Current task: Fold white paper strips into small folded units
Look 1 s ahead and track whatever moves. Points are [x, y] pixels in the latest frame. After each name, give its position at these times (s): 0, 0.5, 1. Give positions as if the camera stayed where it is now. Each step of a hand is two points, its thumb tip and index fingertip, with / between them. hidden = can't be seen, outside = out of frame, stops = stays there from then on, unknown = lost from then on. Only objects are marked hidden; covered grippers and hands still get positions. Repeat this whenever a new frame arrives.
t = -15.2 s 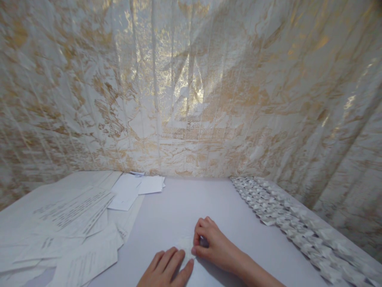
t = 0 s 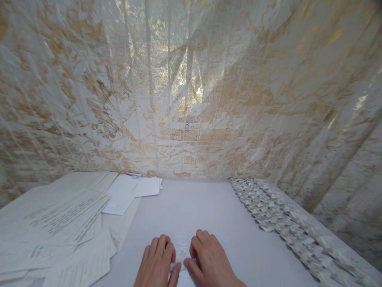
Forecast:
white paper strip: [182, 258] [182, 259] [189, 264]
right hand: [189, 261]/[190, 257] [192, 266]/[189, 256] [204, 264]/[189, 256]

